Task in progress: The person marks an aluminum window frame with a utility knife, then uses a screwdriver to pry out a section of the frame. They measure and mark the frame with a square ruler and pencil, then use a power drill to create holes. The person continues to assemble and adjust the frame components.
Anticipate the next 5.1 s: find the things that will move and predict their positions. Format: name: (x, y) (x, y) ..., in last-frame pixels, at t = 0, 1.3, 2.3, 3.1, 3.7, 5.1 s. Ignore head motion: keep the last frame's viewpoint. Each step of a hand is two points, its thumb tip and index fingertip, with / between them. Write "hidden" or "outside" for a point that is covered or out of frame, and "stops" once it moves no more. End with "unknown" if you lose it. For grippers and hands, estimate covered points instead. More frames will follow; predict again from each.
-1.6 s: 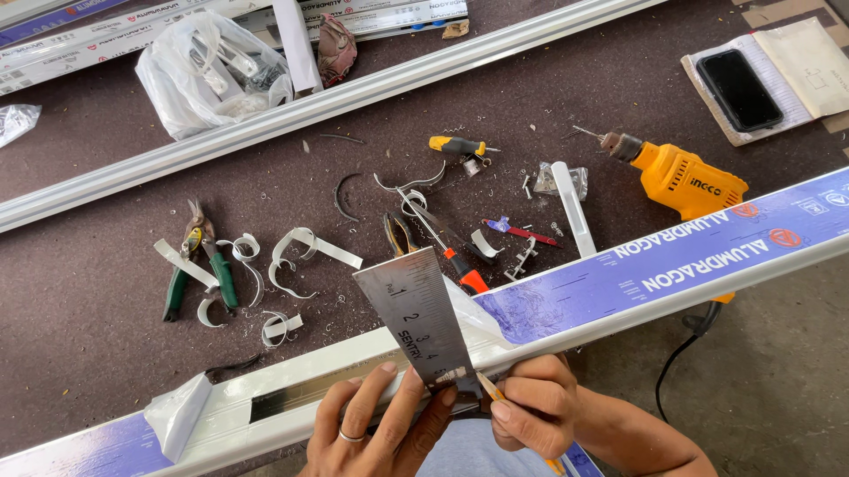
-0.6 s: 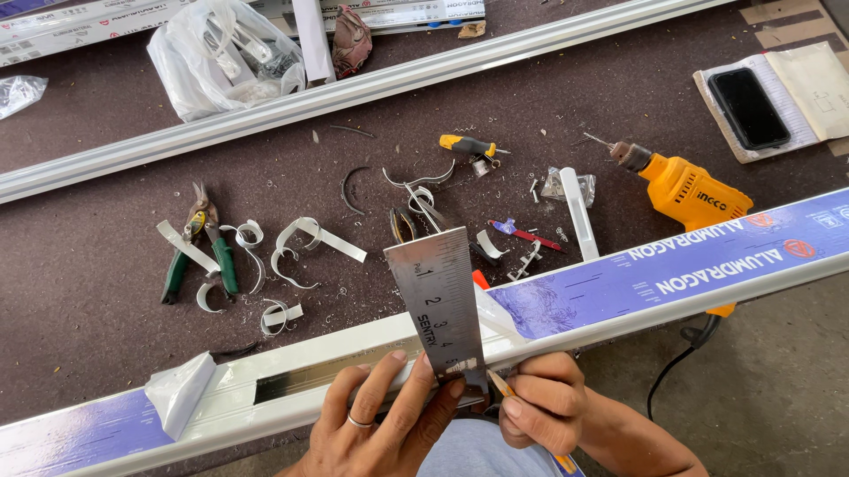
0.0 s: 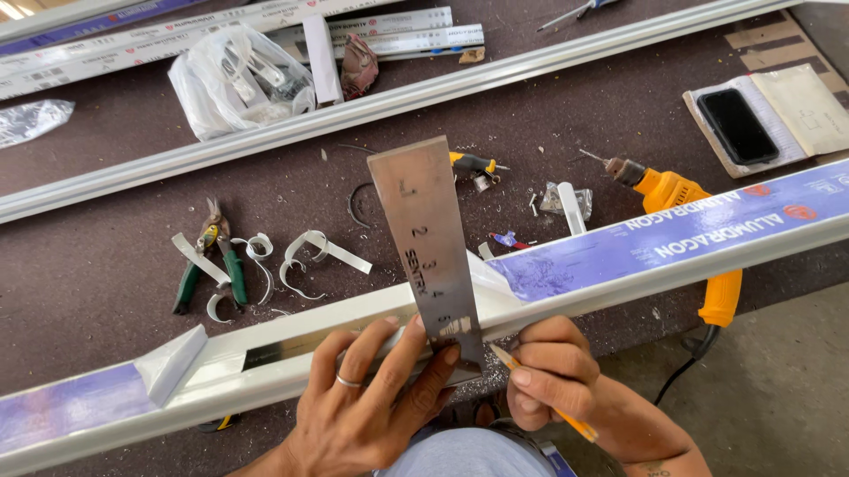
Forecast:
steel try square ruler: (430, 265) (476, 156) (216, 289) (257, 304) (266, 292) (275, 307)
yellow pencil: (544, 394) (597, 316) (674, 310) (652, 343) hidden (317, 423)
white aluminum window frame with purple film: (385, 318) (300, 278) (352, 321) (357, 338) (320, 337) (325, 346)
left hand: (439, 389)/(450, 348) (463, 319)/(475, 278) (236, 437)/(222, 411) (255, 451)/(256, 405) (262, 444)/(268, 401) (263, 431)/(277, 413)
right hand: (518, 380)/(524, 375) (572, 312)/(575, 282) (703, 332)/(664, 318) (687, 365)/(644, 347) (542, 441)/(538, 415) (312, 428)/(318, 430)

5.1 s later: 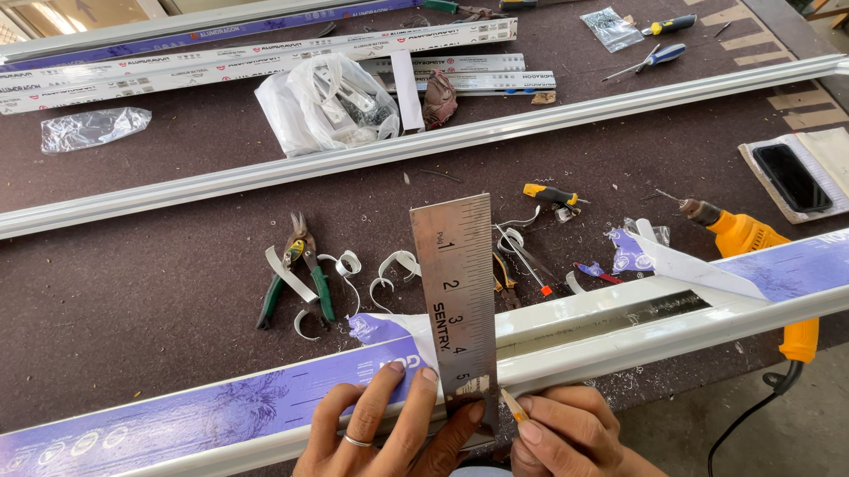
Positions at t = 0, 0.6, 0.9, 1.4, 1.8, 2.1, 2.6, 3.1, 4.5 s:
steel try square ruler: (458, 307) (471, 296) (488, 284) (477, 273) (476, 270) (476, 267) (450, 246) (450, 241) outside
yellow pencil: (523, 419) (537, 430) (538, 429) (543, 433) (544, 429) (540, 427) (552, 432) (554, 435) outside
white aluminum window frame with purple film: (515, 344) (519, 338) (531, 333) (528, 324) (527, 320) (526, 318) (512, 304) (514, 299) (491, 400)
left hand: (454, 430)/(477, 409) (450, 431)/(476, 404) (454, 438)/(479, 393) (445, 440)/(477, 384) (444, 440)/(475, 380) (445, 436)/(475, 377) (456, 428)/(473, 364) (460, 429)/(478, 361) outside
right hand: (512, 425)/(532, 424) (518, 423)/(532, 416) (516, 418)/(530, 411) (516, 423)/(529, 407) (518, 419)/(530, 405) (510, 412)/(524, 402) (529, 427)/(534, 405) (517, 420)/(529, 405) outside/(568, 463)

